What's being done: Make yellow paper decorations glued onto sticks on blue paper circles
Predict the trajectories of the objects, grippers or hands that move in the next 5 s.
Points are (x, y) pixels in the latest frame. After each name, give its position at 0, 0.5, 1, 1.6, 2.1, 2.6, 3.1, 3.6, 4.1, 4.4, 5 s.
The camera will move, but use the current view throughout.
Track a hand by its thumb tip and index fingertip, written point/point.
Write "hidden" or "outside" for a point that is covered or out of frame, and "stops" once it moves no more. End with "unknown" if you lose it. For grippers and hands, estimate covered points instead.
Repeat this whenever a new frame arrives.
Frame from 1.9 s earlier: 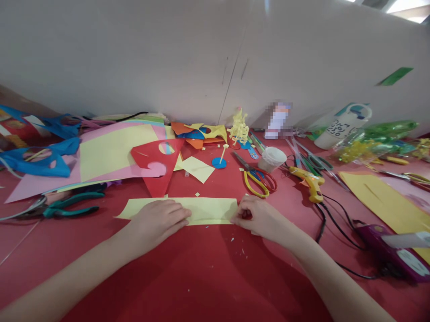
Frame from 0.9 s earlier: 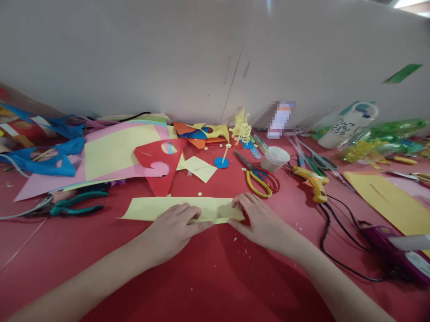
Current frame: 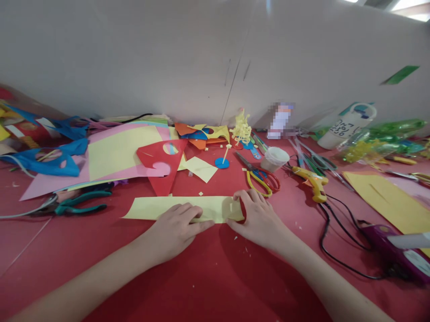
long pale yellow paper strip: (189, 204) (189, 204) (187, 203) (190, 210) (190, 209) (191, 210) (190, 209) (198, 212) stops
left hand: (194, 225)/(213, 223) (192, 226)/(214, 223) (194, 226)/(211, 227) (182, 218)/(187, 223) (183, 221)/(191, 228) (182, 223)/(198, 229) (188, 226)/(201, 229) (189, 228)/(193, 232) (185, 231)/(189, 237) (186, 230)/(192, 238) (166, 232)/(171, 237)
right hand: (232, 218)/(235, 204) (246, 206)/(246, 195) (218, 224)/(212, 226) (217, 222)/(213, 223) (214, 227)/(198, 226) (215, 232)/(205, 228) (232, 222)/(220, 223) (214, 229)/(202, 228) (213, 233)/(200, 232) (209, 239)/(195, 234) (206, 238)/(189, 231)

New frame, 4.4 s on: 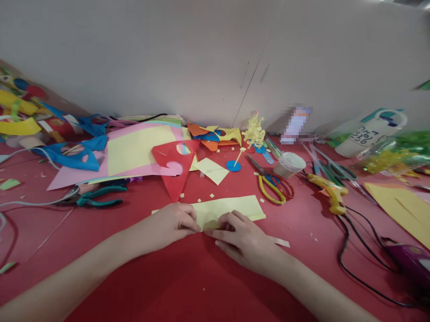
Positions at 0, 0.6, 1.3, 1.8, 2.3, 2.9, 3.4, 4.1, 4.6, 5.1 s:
left hand: (197, 230)/(202, 238) (179, 231)/(183, 235) (176, 231)/(180, 237) (161, 234)/(164, 237) (158, 236)/(161, 237) (159, 236)/(160, 238) (159, 235)/(158, 234) (143, 241)/(151, 234) stops
right hand: (220, 241)/(206, 234) (217, 239)/(201, 232) (197, 247)/(190, 239) (194, 247)/(184, 236) (187, 252)/(178, 239) (177, 257)/(170, 241) (178, 252)/(171, 242) (190, 247)/(182, 239) (232, 236)/(223, 232) (223, 235)/(216, 218)

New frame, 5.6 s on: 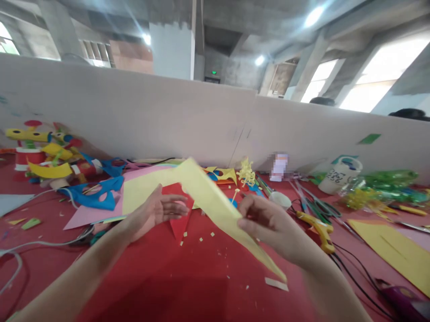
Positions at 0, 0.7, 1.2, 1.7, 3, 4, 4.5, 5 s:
long pale yellow paper strip: (220, 210) (233, 242) (234, 237) (229, 231) (212, 194) (196, 181) (189, 178) (166, 167)
scissors with yellow and red handles: (268, 219) (268, 219) (268, 219) (268, 219) (268, 219) (261, 219) (278, 207) (264, 216)
left hand: (167, 185)/(188, 202) (229, 213)/(226, 192) (230, 217)/(227, 198) (223, 204)/(222, 195) (210, 192)/(211, 189) (196, 180)/(194, 183) (188, 175)/(188, 174) (166, 167)/(165, 166)
right hand: (235, 223)/(241, 224) (252, 192)/(243, 201) (253, 189)/(251, 195) (244, 193)/(242, 203) (235, 199)/(237, 212) (269, 224)/(268, 218) (266, 204)/(269, 210) unknown

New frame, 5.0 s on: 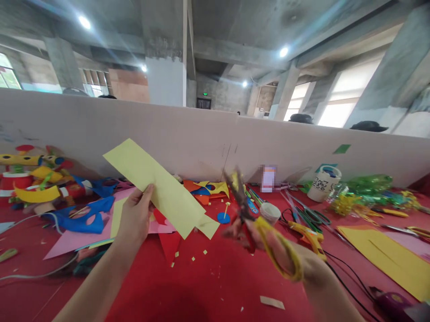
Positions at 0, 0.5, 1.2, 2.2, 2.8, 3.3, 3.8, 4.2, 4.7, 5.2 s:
long pale yellow paper strip: (157, 186) (152, 185) (156, 186) (157, 186) (158, 188) (157, 188) (165, 188) (168, 189) stops
scissors with yellow and red handles: (253, 228) (228, 244) (227, 243) (228, 243) (227, 241) (227, 241) (227, 241) (231, 238) stops
left hand: (157, 185)/(157, 184) (155, 185)/(155, 183) (159, 185)/(160, 182) (159, 186)/(160, 182) (158, 186)/(159, 183) (157, 186)/(159, 184) (163, 187)/(167, 186) (167, 189)/(172, 187) stops

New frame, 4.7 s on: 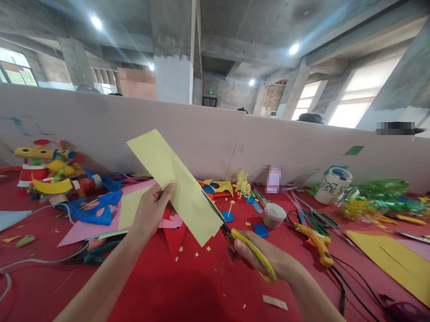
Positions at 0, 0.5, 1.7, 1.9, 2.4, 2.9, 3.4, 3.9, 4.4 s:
long pale yellow paper strip: (176, 186) (174, 185) (179, 188) (182, 190) (183, 192) (184, 192) (188, 194) stops
left hand: (176, 186)/(181, 184) (174, 185)/(178, 184) (184, 192)/(183, 188) (187, 194)/(186, 188) (187, 194)/(187, 187) (186, 194)/(186, 188) (187, 194)/(187, 184) (191, 197)/(191, 190) (189, 197)/(191, 187)
right hand: (233, 240)/(237, 259) (233, 241)/(238, 253) (234, 242)/(235, 260) (234, 243)/(235, 258) (235, 244)/(238, 251) (233, 244)/(240, 250) (234, 242)/(236, 256) (236, 242)/(233, 250) (233, 240)/(235, 249)

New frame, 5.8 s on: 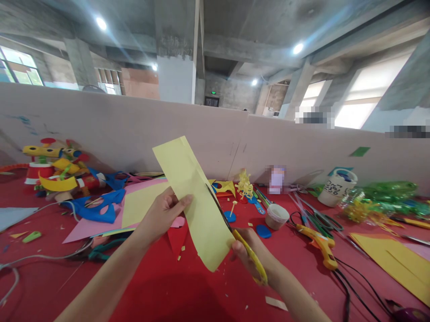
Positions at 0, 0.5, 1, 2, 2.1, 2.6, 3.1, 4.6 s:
long pale yellow paper strip: (195, 200) (193, 203) (200, 207) (203, 214) (203, 214) (195, 223) (202, 223) (198, 229)
left hand: (193, 196)/(195, 187) (187, 191)/(190, 184) (194, 198)/(198, 189) (196, 197)/(199, 191) (196, 197)/(199, 192) (187, 191)/(192, 190) (196, 198)/(199, 200) (198, 200)/(200, 206)

